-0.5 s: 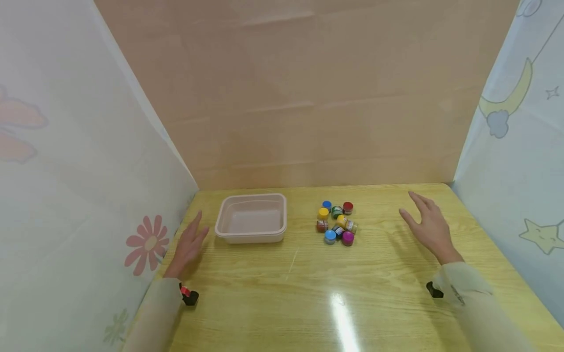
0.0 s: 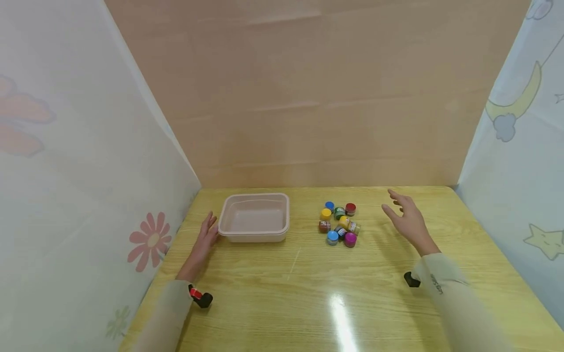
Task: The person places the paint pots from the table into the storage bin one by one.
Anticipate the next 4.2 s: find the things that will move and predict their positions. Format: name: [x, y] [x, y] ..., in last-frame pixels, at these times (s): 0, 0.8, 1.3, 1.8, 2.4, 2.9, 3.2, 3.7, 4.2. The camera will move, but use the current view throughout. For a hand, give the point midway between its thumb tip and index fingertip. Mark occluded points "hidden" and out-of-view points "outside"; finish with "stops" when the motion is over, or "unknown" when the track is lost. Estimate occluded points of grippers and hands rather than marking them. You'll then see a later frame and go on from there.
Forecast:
pale pink plastic storage bin: [255, 217] [260, 217] [270, 220] [274, 221] stops
red-lidded paint pot: [351, 209] [351, 209] [351, 209] [351, 209] [351, 209] [351, 209] [351, 209] [353, 206] [348, 198]
left hand: [215, 219] [230, 220] [239, 223] [243, 224] [244, 227] stops
right hand: [394, 199] [357, 205] [356, 206] [356, 207] [356, 207] [356, 207] [356, 207] [358, 204] [354, 196]

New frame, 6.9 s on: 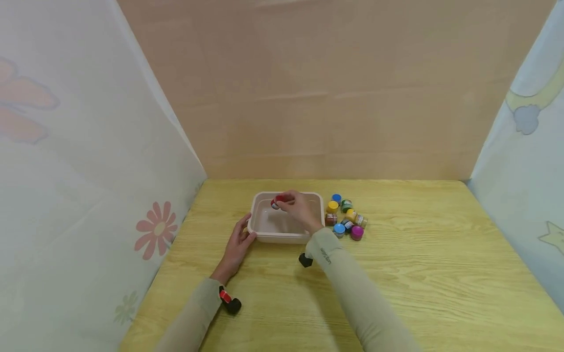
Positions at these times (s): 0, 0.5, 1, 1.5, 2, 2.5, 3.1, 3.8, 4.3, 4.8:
red-lidded paint pot: [279, 201] [275, 207] [274, 211] [273, 212] stops
right hand: [281, 201] [276, 206] [275, 211] [275, 213] [275, 212] [282, 204] [329, 200] [368, 207] [370, 214] [370, 221]

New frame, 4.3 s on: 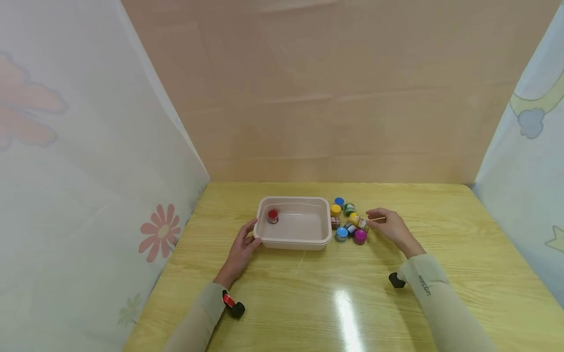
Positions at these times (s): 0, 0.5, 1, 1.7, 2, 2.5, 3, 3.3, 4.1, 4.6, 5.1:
ochre-lidded paint pot: [364, 225] [364, 224] [367, 224] [371, 217] [369, 213] [363, 210] [349, 206] [338, 205] [307, 208] [296, 209] [287, 214]
right hand: [373, 218] [373, 225] [375, 225] [379, 216] [378, 212] [372, 209] [357, 205] [346, 203] [313, 207] [301, 208] [291, 213]

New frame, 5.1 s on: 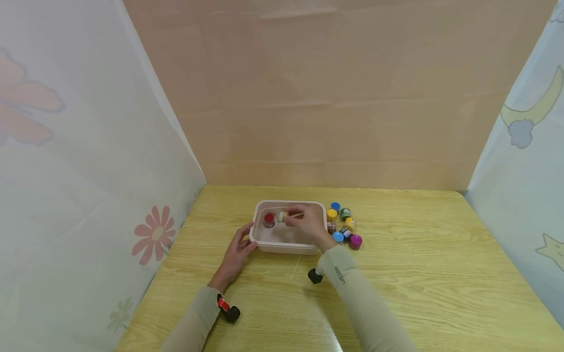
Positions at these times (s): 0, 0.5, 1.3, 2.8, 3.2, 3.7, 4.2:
ochre-lidded paint pot: [284, 217] [274, 223] [271, 228] stops
right hand: [287, 217] [278, 222] [273, 229] [273, 228] [279, 221] [317, 211] [354, 212]

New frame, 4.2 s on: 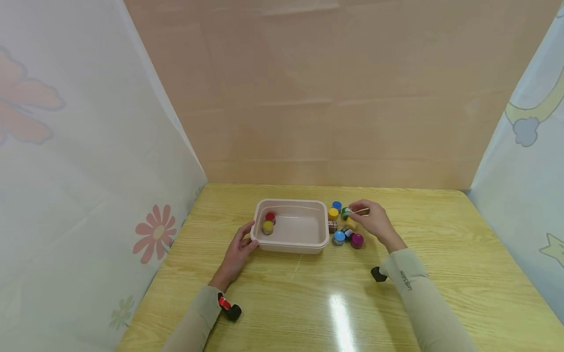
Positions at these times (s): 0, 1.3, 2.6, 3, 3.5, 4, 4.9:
yellow-lidded paint pot: [351, 223] [352, 223] [355, 220] [354, 213] [349, 209] [351, 207] [337, 207]
right hand: [356, 212] [357, 223] [361, 218] [361, 211] [358, 203] [357, 200] [347, 201]

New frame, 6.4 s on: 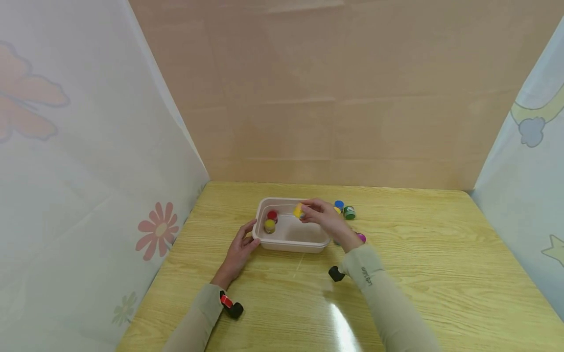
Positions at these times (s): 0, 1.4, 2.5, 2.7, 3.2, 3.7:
yellow-lidded paint pot: [300, 211] [274, 226] [270, 234] stops
right hand: [305, 207] [276, 227] [275, 236] [275, 234] [286, 222] [325, 204]

